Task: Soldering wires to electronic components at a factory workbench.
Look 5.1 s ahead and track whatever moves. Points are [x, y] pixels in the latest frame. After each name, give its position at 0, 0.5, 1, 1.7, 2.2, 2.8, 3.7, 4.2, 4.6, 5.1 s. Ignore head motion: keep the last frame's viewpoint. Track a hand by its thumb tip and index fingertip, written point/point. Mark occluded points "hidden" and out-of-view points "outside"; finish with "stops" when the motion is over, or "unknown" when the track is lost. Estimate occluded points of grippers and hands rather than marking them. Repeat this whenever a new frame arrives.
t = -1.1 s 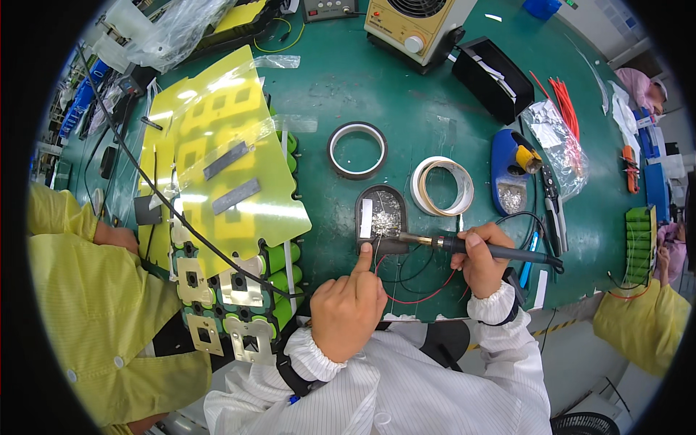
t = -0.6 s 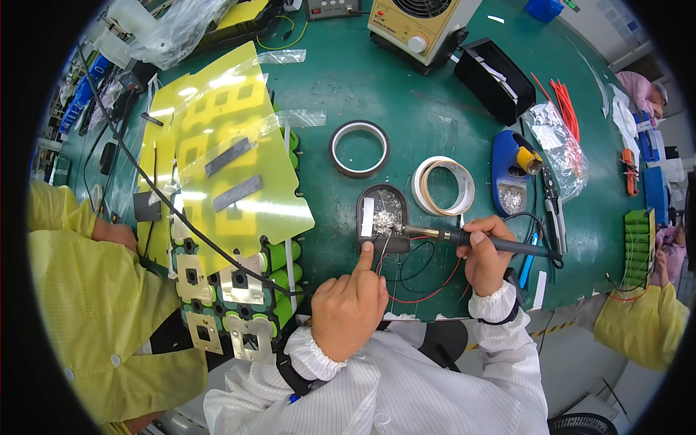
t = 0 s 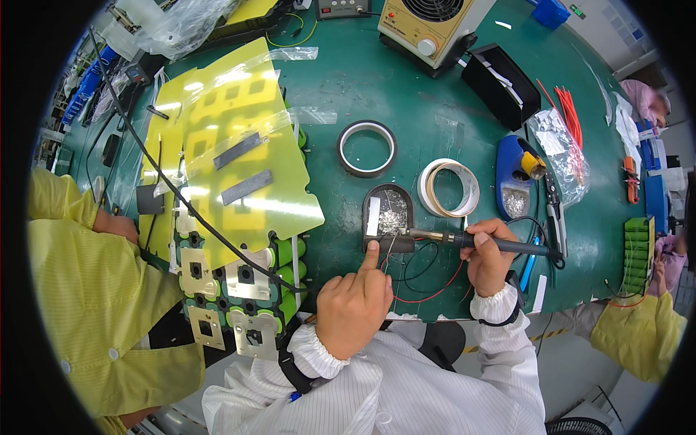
soldering iron: [474, 241] [477, 243] [559, 220] [551, 201] stops
red and black wire lead with plug: [433, 295] [433, 295] [433, 295] [446, 251] [446, 291] stops
thin silver solder wire: [388, 252] [391, 253] [382, 253] [377, 250] [374, 248] [380, 255] [381, 251] [390, 250] [395, 246] [397, 249]
left hand: [379, 280]/[372, 278] [382, 282]/[374, 281] [375, 276]/[364, 245] [398, 271]/[384, 243] [367, 270]/[360, 234] [370, 273]/[370, 245] [372, 273]/[371, 242] [384, 275]/[375, 242] [384, 273]/[373, 265] [387, 275]/[376, 277]
right hand: [478, 233]/[470, 231] [481, 233]/[472, 232] [555, 210]/[554, 213] [469, 225]/[461, 211] [468, 247]/[458, 239] [500, 265]/[496, 264] [495, 264]/[495, 262] [446, 241]/[459, 160] [409, 338]/[394, 330] unknown

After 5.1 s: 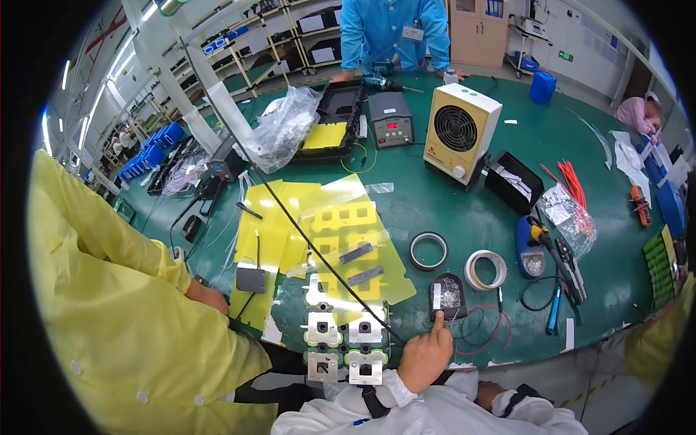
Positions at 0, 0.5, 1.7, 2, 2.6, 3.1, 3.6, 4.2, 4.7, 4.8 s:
red and black wire lead with plug: [490, 339] [490, 339] [490, 339] [490, 339] [476, 342] [477, 343] [473, 345] [476, 344] [486, 342] [488, 342]
thin silver solder wire: [452, 319] [450, 321] [440, 325] [439, 324] [440, 323] [441, 324] [440, 324] [443, 324] stops
left hand: [447, 338]/[439, 340] [443, 342]/[436, 345] [437, 337]/[435, 315] [436, 336]/[433, 316] [436, 336]/[433, 316] [437, 336]/[435, 314] [436, 336]/[433, 314] [435, 339]/[431, 317] [440, 344]/[434, 340] [440, 343]/[434, 339]

